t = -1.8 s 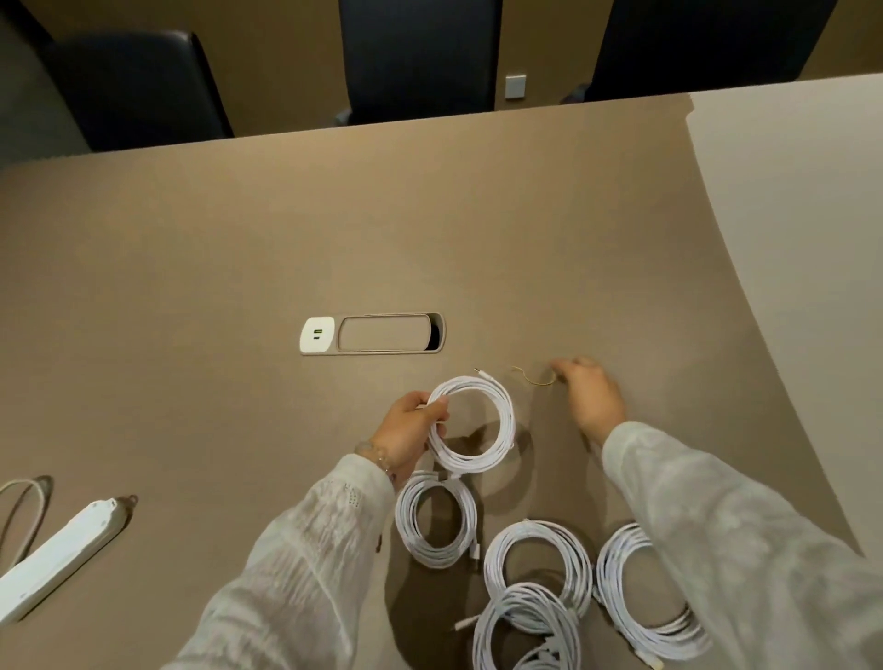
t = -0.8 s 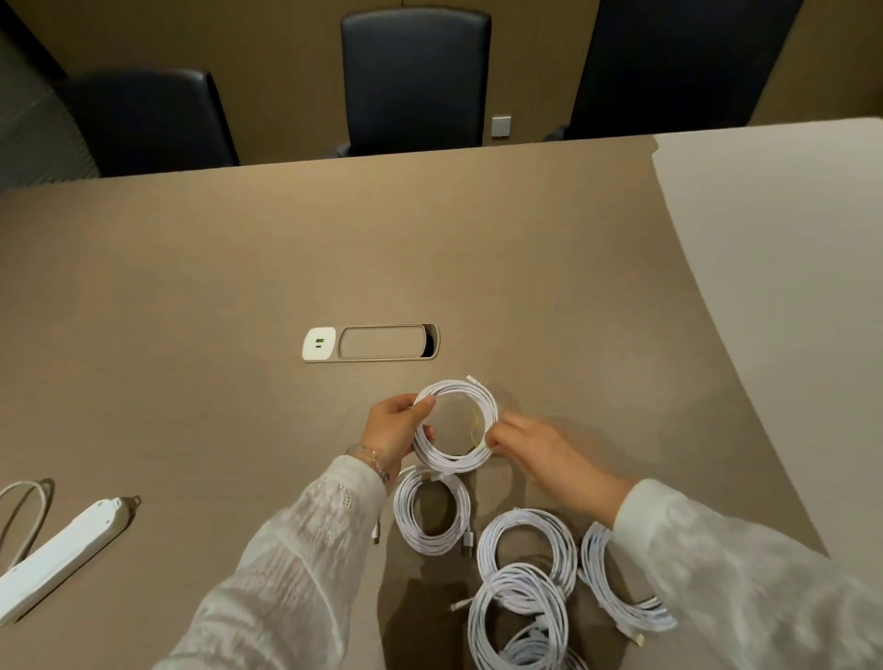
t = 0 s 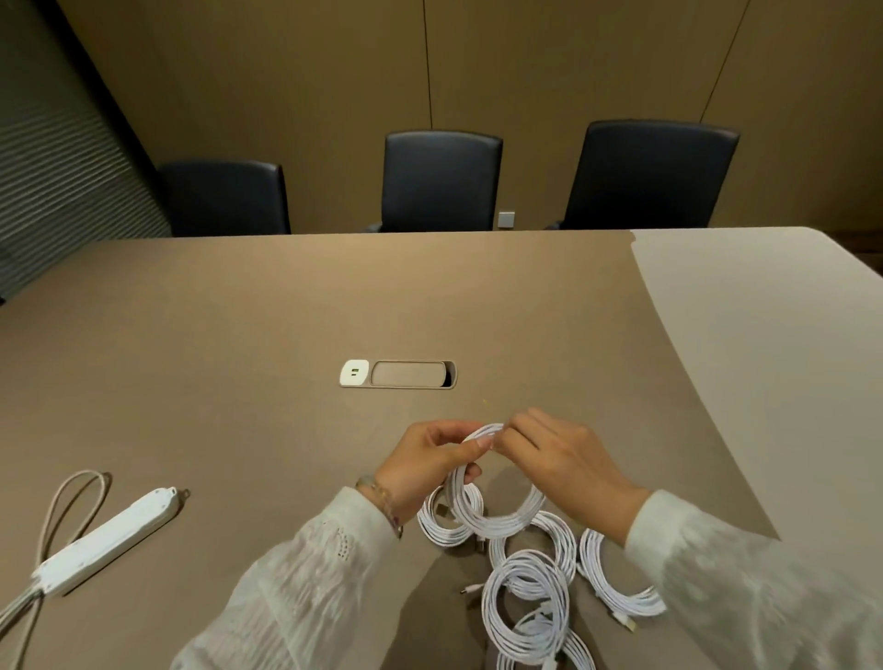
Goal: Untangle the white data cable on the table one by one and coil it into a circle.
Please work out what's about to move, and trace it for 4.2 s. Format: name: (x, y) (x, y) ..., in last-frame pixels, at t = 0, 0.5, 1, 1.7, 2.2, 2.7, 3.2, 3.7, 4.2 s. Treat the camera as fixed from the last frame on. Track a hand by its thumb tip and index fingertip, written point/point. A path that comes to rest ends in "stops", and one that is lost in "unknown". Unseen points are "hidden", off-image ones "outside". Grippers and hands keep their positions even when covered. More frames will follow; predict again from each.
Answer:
coiled white data cable: (497, 481) (509, 534) (514, 509) (500, 612) (484, 570) (489, 504) (492, 535) (491, 543) (496, 552)
yellow twist tie: (493, 446) (491, 466) (517, 475) (509, 516) (502, 489) (495, 465) (495, 495) (502, 491) (503, 494)
left hand: (488, 441)/(494, 433) (509, 490)/(504, 470) (527, 522)/(505, 480) (517, 528)/(517, 547) (530, 546)/(513, 530) (508, 488)/(493, 468) (503, 513)/(497, 452) (484, 478)/(500, 469) (489, 517)/(497, 474)
right hand: (503, 439)/(504, 442) (498, 451)/(513, 452) (517, 473)/(518, 466) (514, 516)/(514, 514) (510, 520)/(508, 523) (498, 471)/(502, 468) (488, 505)/(477, 466) (485, 511)/(470, 469) (482, 509)/(474, 490)

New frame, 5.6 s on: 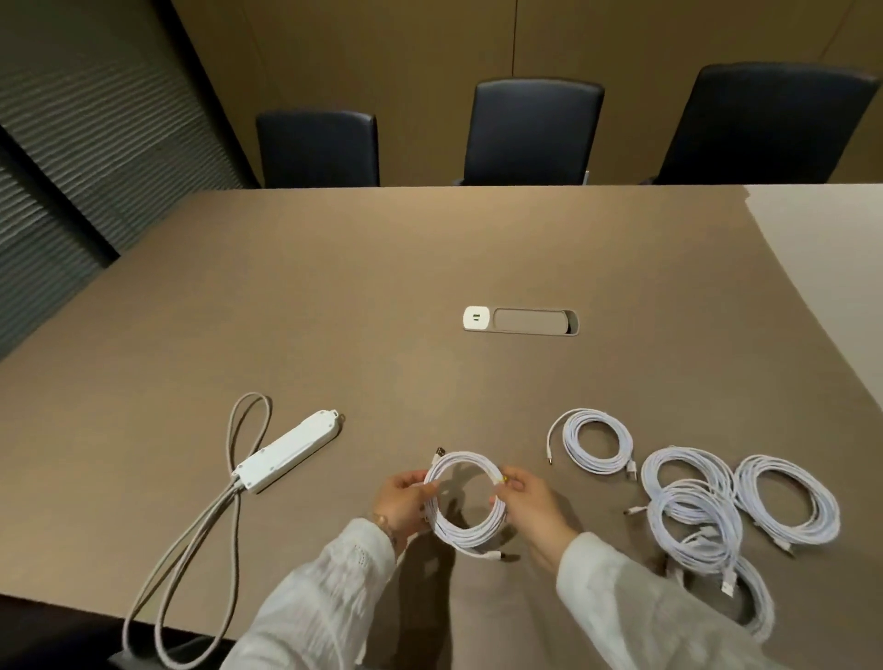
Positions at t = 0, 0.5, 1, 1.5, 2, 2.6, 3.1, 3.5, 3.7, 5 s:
small coiled white data cable: (596, 441) (596, 441) (593, 446) (576, 447) (482, 484) (474, 487) stops
coiled white data cable: (694, 525) (694, 525) (694, 525) (694, 525) (694, 525) (694, 525) (696, 528) (729, 582) (726, 589) (693, 485)
coiled white data cable: (727, 594) (727, 594) (727, 594) (727, 594) (727, 594) (727, 594) (727, 594) (727, 594) (722, 608) (689, 497)
coiled white data cable: (687, 481) (687, 481) (687, 481) (687, 481) (687, 481) (687, 481) (687, 481) (687, 481) (687, 481) (681, 501)
yellow twist tie: (498, 486) (506, 498) hidden hidden hidden hidden (519, 509) (519, 509) (519, 509) hidden
left hand: (438, 489)/(442, 483) (439, 506)/(462, 484) (543, 450)/(537, 434) (553, 448)/(562, 446) (455, 490)/(451, 492) (557, 489)/(557, 492) (662, 517)/(669, 532) (687, 564)/(681, 576) (690, 571)/(683, 582) (659, 467)/(663, 474)
right hand: (496, 491)/(482, 476) (510, 515)/(508, 497) (611, 459)/(620, 455) (594, 465)/(588, 448) (506, 499)/(503, 470) (619, 498)/(623, 479) (722, 547)/(723, 560) (766, 596)/(772, 596) (753, 609)/(756, 609) (720, 491)/(730, 485)

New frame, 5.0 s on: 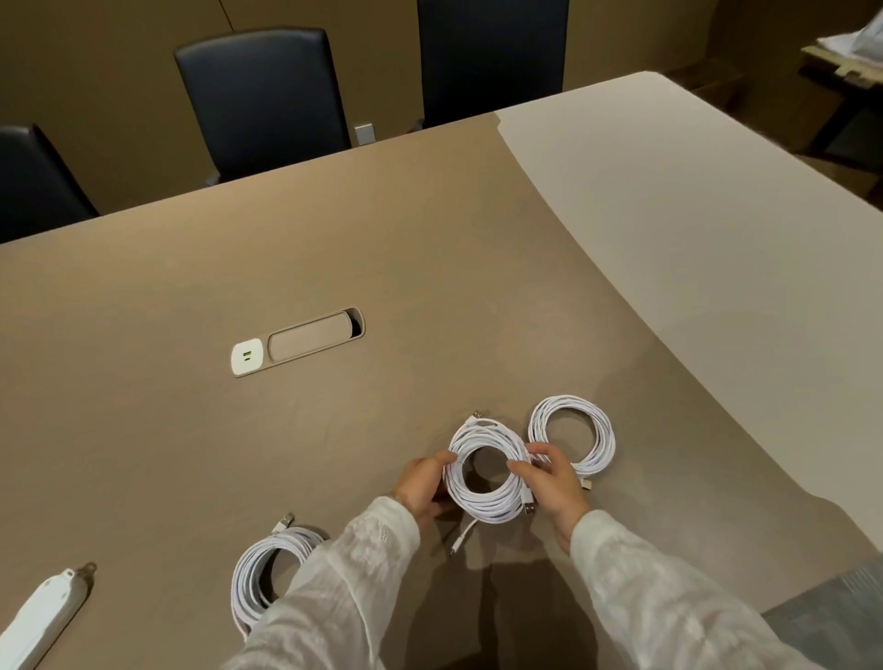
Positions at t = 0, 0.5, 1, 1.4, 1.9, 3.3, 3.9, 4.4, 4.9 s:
coiled white data cable: (487, 468) (565, 420) (576, 425) (541, 442) (374, 507) (304, 420) (297, 387) stops
left hand: (456, 460)/(463, 465) (539, 409)/(545, 421) (555, 401)/(553, 411) (528, 422)/(519, 438) (331, 505)/(347, 510) (261, 407)/(293, 406) (249, 373)/(273, 372) (111, 651)/(113, 646) outside
right hand: (510, 464)/(520, 450) (590, 413)/(596, 399) (602, 420)/(609, 407) (567, 434)/(571, 422) (390, 498)/(396, 476) (287, 391)/(322, 384) (291, 359)/(345, 347) (227, 558)/(216, 561) outside

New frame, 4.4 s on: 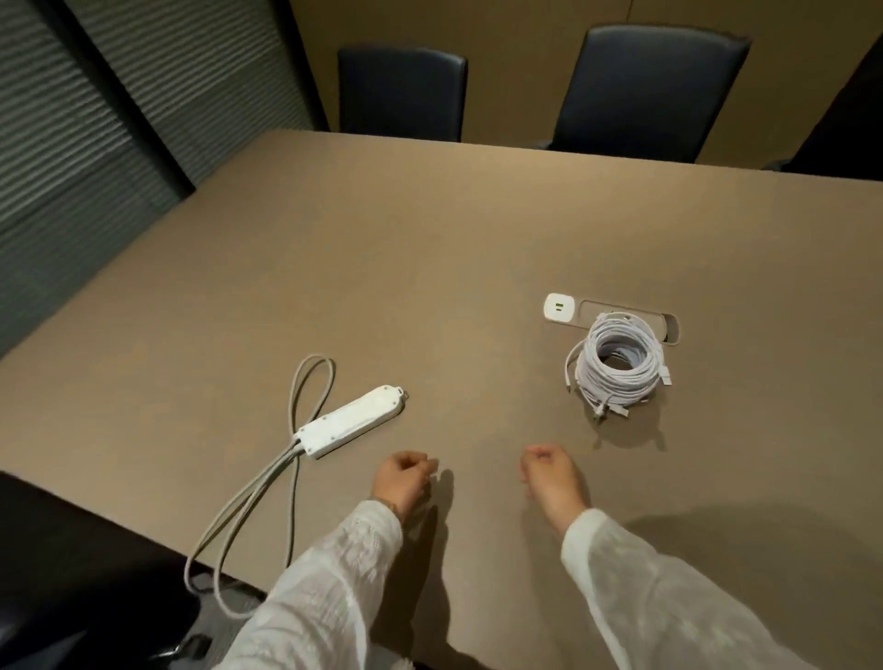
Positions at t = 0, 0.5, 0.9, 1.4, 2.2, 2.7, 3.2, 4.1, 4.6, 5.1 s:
white power strip with grey cord: (350, 420) (350, 420) (360, 418) (365, 412) (342, 406) (342, 411) (358, 402) (410, 425) (445, 471) (470, 484)
left hand: (431, 466)/(430, 463) (229, 581)/(183, 572) (221, 587)/(183, 576) (257, 604)/(259, 609) (200, 532)/(205, 540) (264, 530)/(287, 576) (278, 510)/(253, 492) (290, 491)/(317, 466) (352, 544)/(337, 482) (338, 531)/(334, 498)
right hand: (525, 459)/(523, 456) (365, 545)/(361, 546) (326, 576)/(319, 579) (313, 601)/(303, 607) (296, 617)/(328, 637) (287, 519)/(294, 507) (338, 541)/(351, 529) (391, 528)/(370, 442) (391, 508)/(388, 424) (424, 530)/(419, 449)

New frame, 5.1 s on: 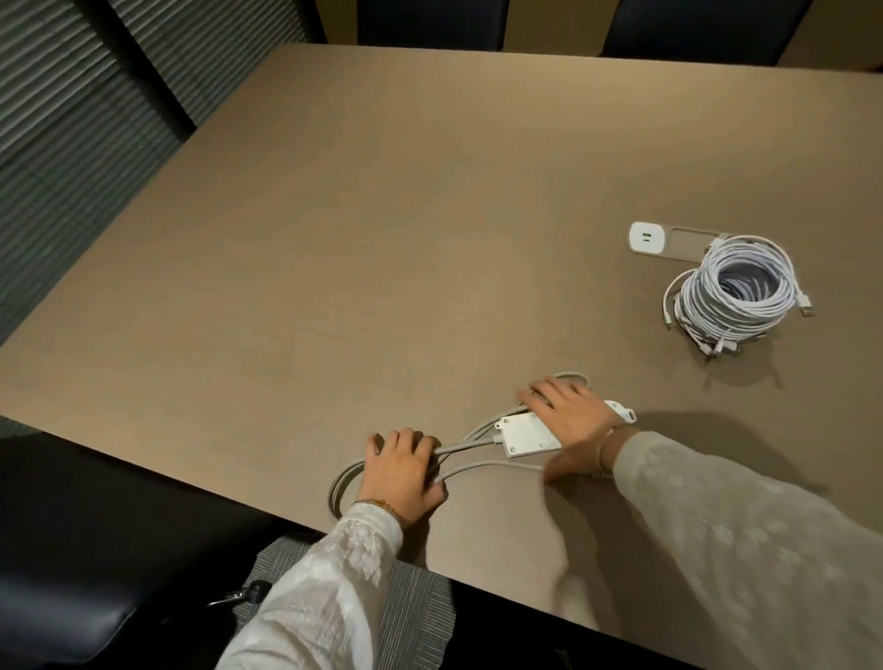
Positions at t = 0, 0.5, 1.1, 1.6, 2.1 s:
white power strip with grey cord: (559, 428) (583, 436) (781, 454) (871, 421) (878, 406)
left hand: (444, 482)/(428, 448) (433, 470)/(425, 449) (593, 438)/(580, 385) (689, 389)/(672, 341) (708, 382)/(678, 337)
right hand: (536, 477)/(516, 393) (577, 492)/(573, 424) (729, 463)/(755, 398) (823, 494)/(839, 422) (822, 420)/(838, 383)

